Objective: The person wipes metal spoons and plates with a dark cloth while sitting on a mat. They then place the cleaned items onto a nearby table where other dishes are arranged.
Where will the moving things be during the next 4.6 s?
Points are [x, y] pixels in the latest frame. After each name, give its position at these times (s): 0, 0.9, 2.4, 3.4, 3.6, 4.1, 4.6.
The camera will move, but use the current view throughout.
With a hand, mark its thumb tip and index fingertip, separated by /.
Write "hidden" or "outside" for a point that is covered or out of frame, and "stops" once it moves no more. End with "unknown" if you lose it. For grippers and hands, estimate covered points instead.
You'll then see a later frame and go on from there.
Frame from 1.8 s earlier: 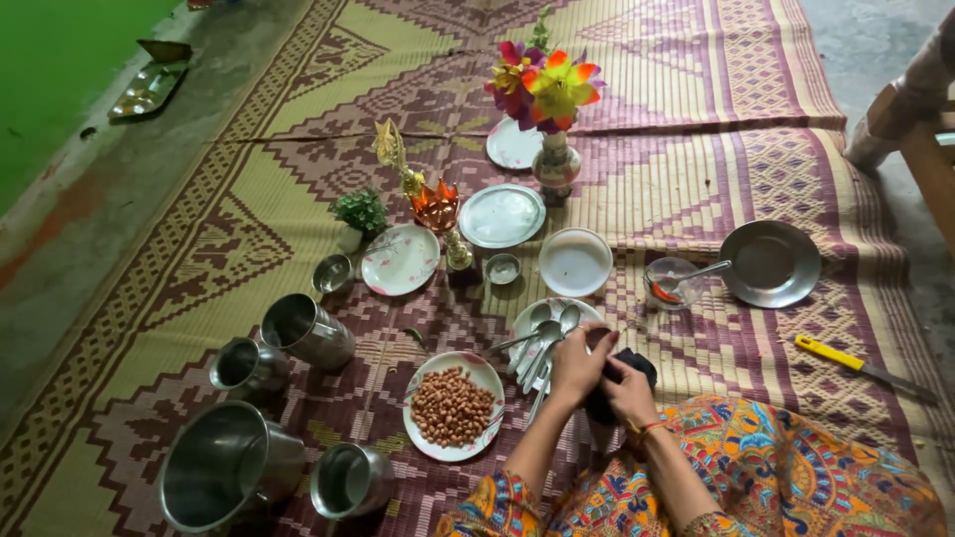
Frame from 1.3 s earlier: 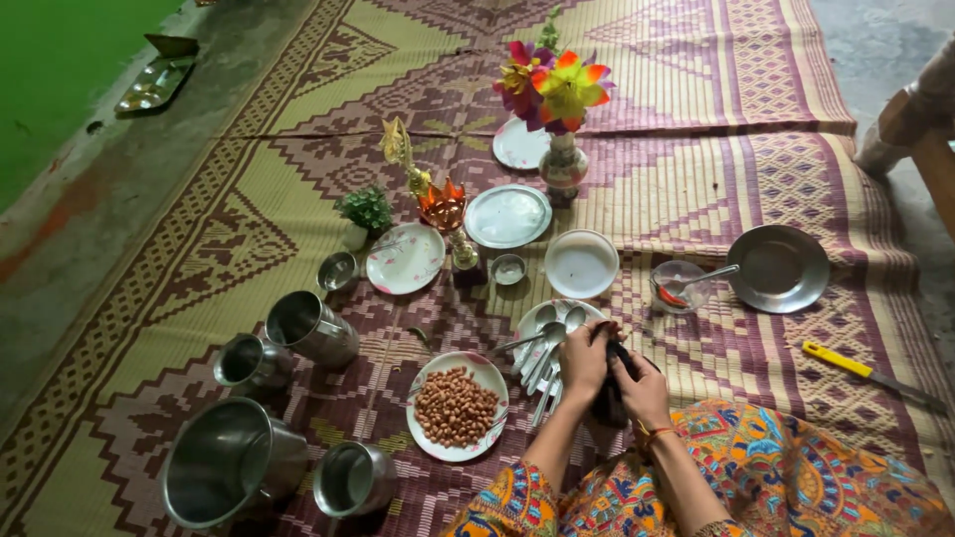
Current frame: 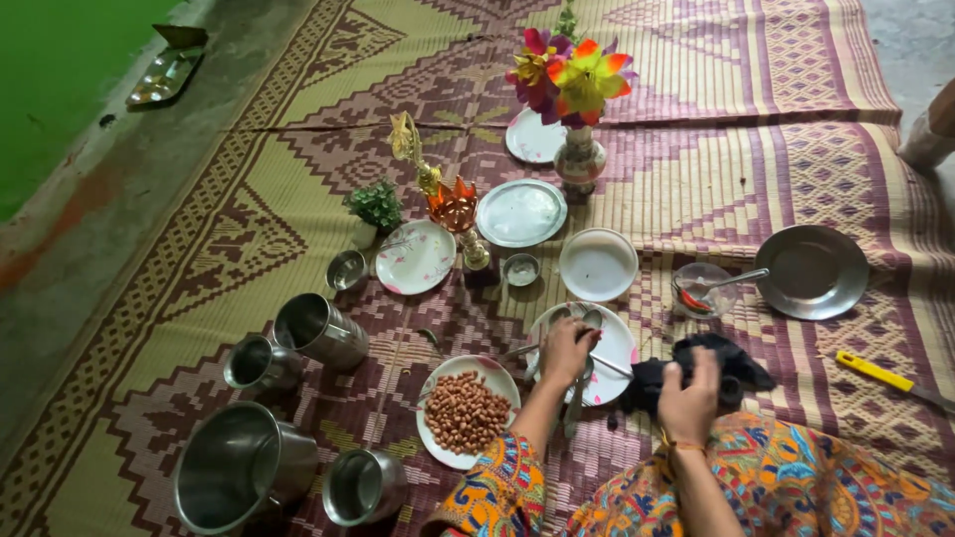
white plate with pink floral print: [583, 354] [588, 347] outside hidden hidden hidden hidden
metal spoon: [601, 361] [601, 361] outside hidden hidden hidden hidden
left hand: [597, 334]/[590, 329] [543, 323]/[532, 323] [732, 141]/[740, 157] outside outside outside outside
right hand: [670, 367]/[695, 351] [636, 373]/[647, 364] outside unknown

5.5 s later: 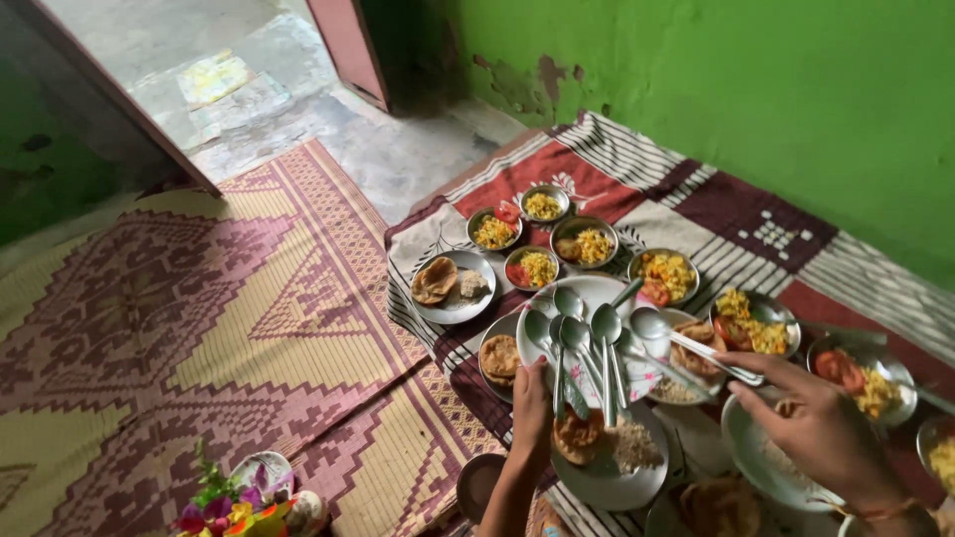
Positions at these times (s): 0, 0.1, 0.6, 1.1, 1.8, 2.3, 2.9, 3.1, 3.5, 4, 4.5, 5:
white plate with pink floral print: [592, 340] [588, 342] [576, 333] [566, 334] [568, 334] [566, 340] [555, 342] [553, 341] [534, 342] [531, 341] [537, 341] [541, 344]
metal spoon: [689, 345] [705, 330] [715, 264] [702, 270] [703, 277] [682, 297] stops
metal spoon: [657, 364] [656, 367] [644, 355] [630, 352] [632, 351] [618, 349] [609, 300] [649, 261] [628, 240] [626, 244] [623, 252] [623, 252]
metal spoon: [622, 297] [616, 299] [598, 290] [586, 291] [589, 292] [580, 294] [560, 299] [556, 302] [536, 306] [533, 304] [538, 304] [553, 300]
left hand: [535, 361]/[548, 354] [532, 362]/[549, 358] [527, 359]/[542, 359] [519, 358]/[529, 350] [521, 361]/[532, 356] [525, 367]/[537, 365] [520, 363]/[530, 368] [517, 363]/[526, 363] [500, 370]/[505, 361] [497, 369]/[506, 366] [501, 369]/[511, 368] [501, 373]/[514, 372]
right hand: [735, 392]/[721, 353] [752, 374]/[748, 347] [740, 271]/[735, 261] [731, 279]/[729, 272] [729, 278]/[726, 266] [645, 351]/[665, 333] [655, 308]/[653, 289] [663, 256]/[667, 248] [644, 238]/[649, 236] [647, 236]/[648, 236] [573, 281]/[567, 256] [585, 269]/[574, 257]

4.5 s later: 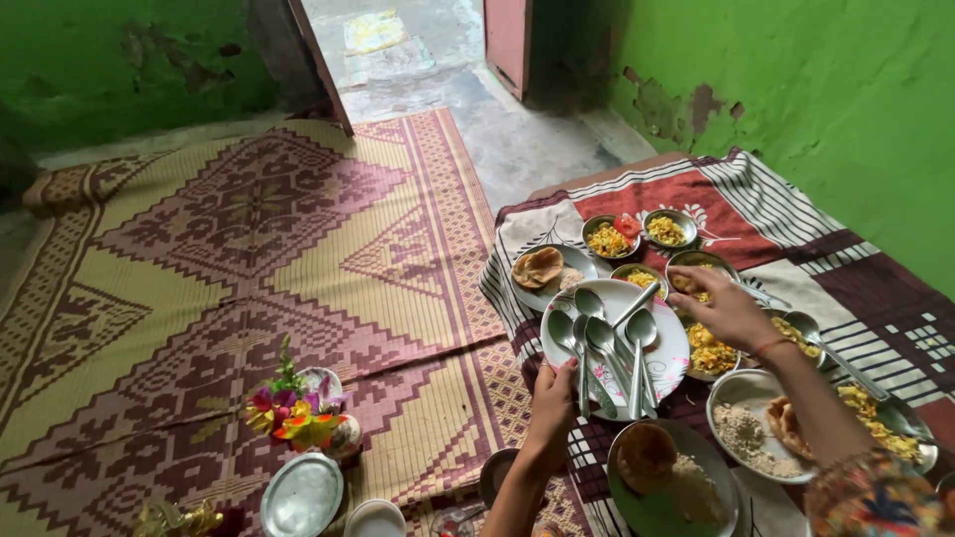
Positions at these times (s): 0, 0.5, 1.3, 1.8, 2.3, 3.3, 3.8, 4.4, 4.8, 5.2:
white plate with pink floral print: [615, 348] [617, 351] [587, 351] [582, 356] [582, 357] [598, 353] [578, 363] [566, 363] stops
metal spoon: [631, 310] [650, 311] [761, 318] [742, 317] stops
metal spoon: hidden hidden [611, 361] [603, 364] [602, 365] [624, 372] [711, 252] [698, 253] [694, 253] [687, 258]
metal spoon: hidden hidden [548, 366] [542, 371] [543, 371] [564, 369] [544, 381] [531, 382] stops
left hand: [570, 361]/[579, 364] [568, 365]/[580, 369] [539, 376]/[552, 389] [534, 379]/[547, 388] [531, 384]/[546, 390] [551, 371]/[561, 383] [533, 386]/[545, 396] [520, 387]/[526, 402] stops
right hand: [671, 301]/[671, 274] [691, 292]/[682, 277] [800, 323]/[807, 319] [795, 314]/[794, 305] [800, 291]/[800, 283] [651, 360]/[633, 353] [698, 250]/[697, 253] [687, 258]/[695, 260] [700, 243]/[708, 258] [721, 240]/[721, 249]

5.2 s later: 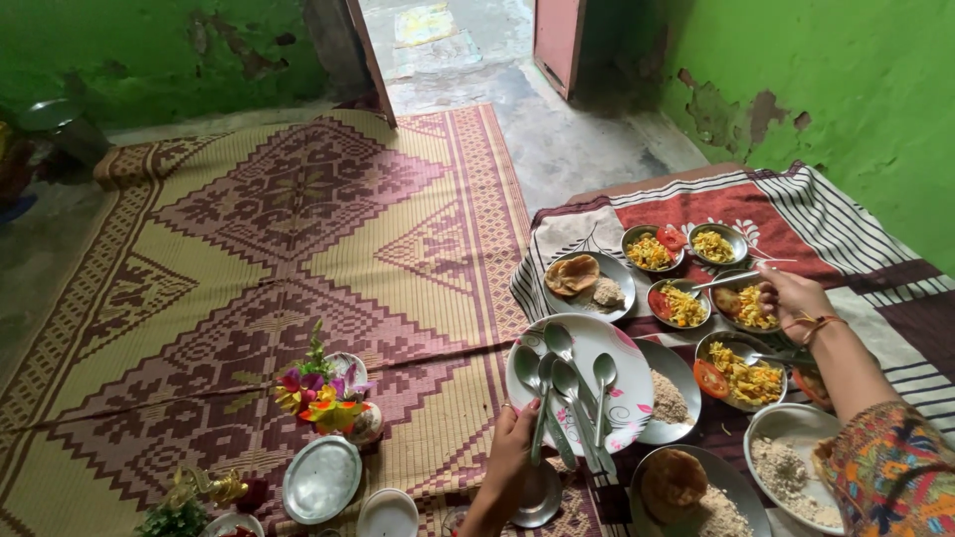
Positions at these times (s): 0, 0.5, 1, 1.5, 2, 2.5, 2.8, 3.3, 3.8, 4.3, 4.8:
white plate with pink floral print: [580, 383] [600, 364] [600, 355] [605, 348] [603, 344] [596, 344] [596, 336] [623, 330] [648, 335] [594, 346] [526, 362]
metal spoon: [603, 395] [618, 376] [619, 378] [717, 241] [721, 242] [714, 247] [700, 252] stops
metal spoon: hidden hidden hidden [598, 339] [597, 329] [589, 328] [588, 323] [621, 317] [688, 257] [775, 241] [776, 242]
metal spoon: hidden hidden hidden hidden hidden hidden hidden hidden [650, 360] [601, 373] [535, 391]
metal spoon: hidden hidden [569, 361] [569, 362] [567, 362] [561, 362] [561, 353] [593, 344] [612, 347] [558, 365] [494, 387]
metal spoon: [543, 398] [563, 376] [566, 362] [571, 361] [569, 360] [562, 360] [561, 352] [590, 343] [612, 347] [557, 366] [491, 387]
left hand: [530, 406]/[537, 420] [550, 381]/[558, 393] [556, 367]/[565, 379] [558, 364]/[565, 379] [554, 365]/[565, 377] [547, 362]/[557, 374] [548, 356]/[556, 371] [581, 347]/[592, 351] [598, 348]/[611, 356] [547, 369]/[561, 376] [483, 396]/[492, 392]
right hand: [761, 266]/[761, 276] [678, 320]/[673, 307] [622, 385]/[618, 373] [718, 237]/[726, 240] [716, 237]/[717, 242] [705, 242]/[706, 252] [712, 239]/[710, 248] [626, 319]/[634, 320] [686, 279]/[687, 280] [779, 233]/[778, 234] [759, 248]/[761, 244]

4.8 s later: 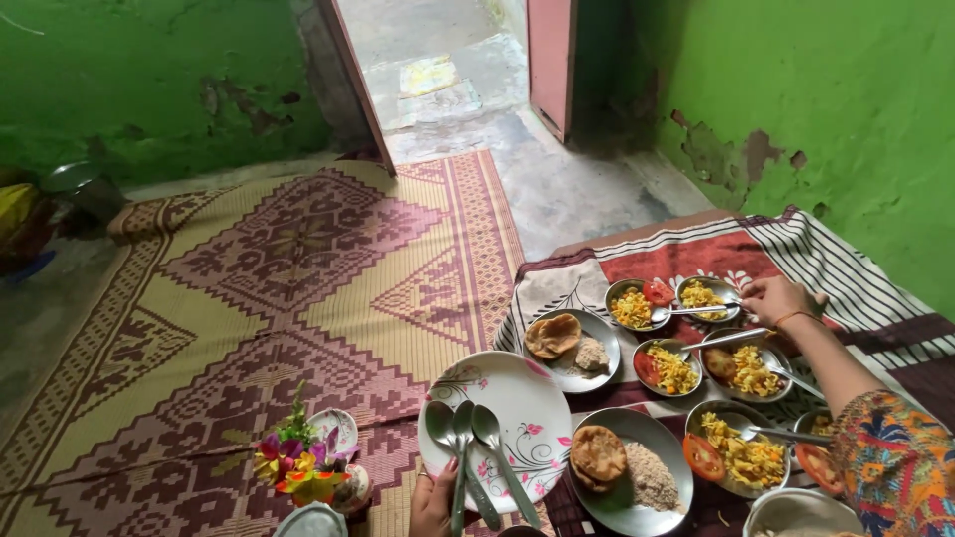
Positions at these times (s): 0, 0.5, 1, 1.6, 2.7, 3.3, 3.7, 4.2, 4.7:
white plate with pink floral print: [495, 431] [495, 434] [532, 437] [567, 480] outside outside outside outside outside
metal spoon: hidden hidden [539, 474] [569, 512] outside [710, 533] outside outside outside
metal spoon: [504, 462] [502, 464] [532, 470] hidden outside outside outside outside outside
metal spoon: [461, 459] [459, 462] [487, 460] [520, 507] outside outside outside outside outside
metal spoon: [458, 459] [459, 460] [491, 457] [528, 499] outside outside outside outside outside
left hand: [449, 470]/[460, 464] [448, 468]/[462, 462] [477, 465]/[495, 467] [515, 505]/[527, 513] outside outside outside outside outside
right hand: [737, 303]/[739, 298] [747, 290]/[749, 287] [691, 310]/[697, 297] [558, 532]/[580, 533] outside [716, 531]/[714, 515] outside outside outside

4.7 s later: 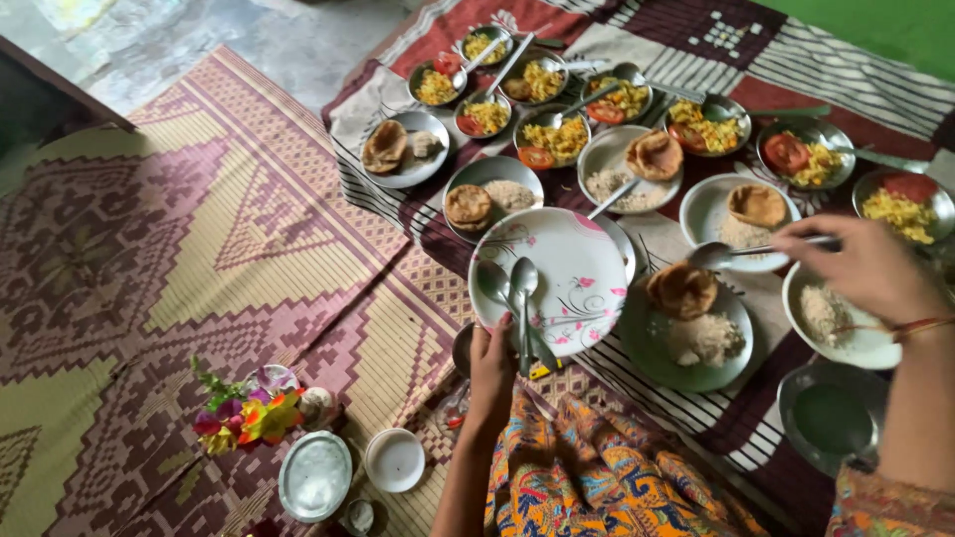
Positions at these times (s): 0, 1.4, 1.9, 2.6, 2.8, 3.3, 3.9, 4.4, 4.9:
white plate with pink floral print: [548, 282] [649, 277] [679, 289] [669, 285] [650, 276] [655, 272] [665, 276] [646, 263] [573, 249]
metal spoon: [758, 249] hidden [783, 261] stops
metal spoon: [524, 309] [623, 300] [667, 316] [938, 293] [946, 325] [920, 323] [912, 309] stops
metal spoon: [513, 310] [601, 297] [630, 302] [619, 297] [601, 292] [606, 286] [619, 292] [619, 270] [776, 156]
left hand: [503, 321]/[508, 310] [587, 305]/[594, 289] [605, 300]/[620, 295] [596, 299]/[604, 287] [580, 290]/[589, 277] [586, 289]/[598, 277] [593, 291]/[606, 278] [579, 285]/[578, 267] [514, 283]/[534, 284]
right hand: [781, 247]/[782, 241] [752, 256]/[748, 235] [663, 319]/[649, 296] [894, 287]/[901, 289] [920, 316]/[918, 318] [944, 352]/[932, 356] [716, 284]/[715, 268] [632, 291]/[646, 293] [800, 156]/[806, 149]

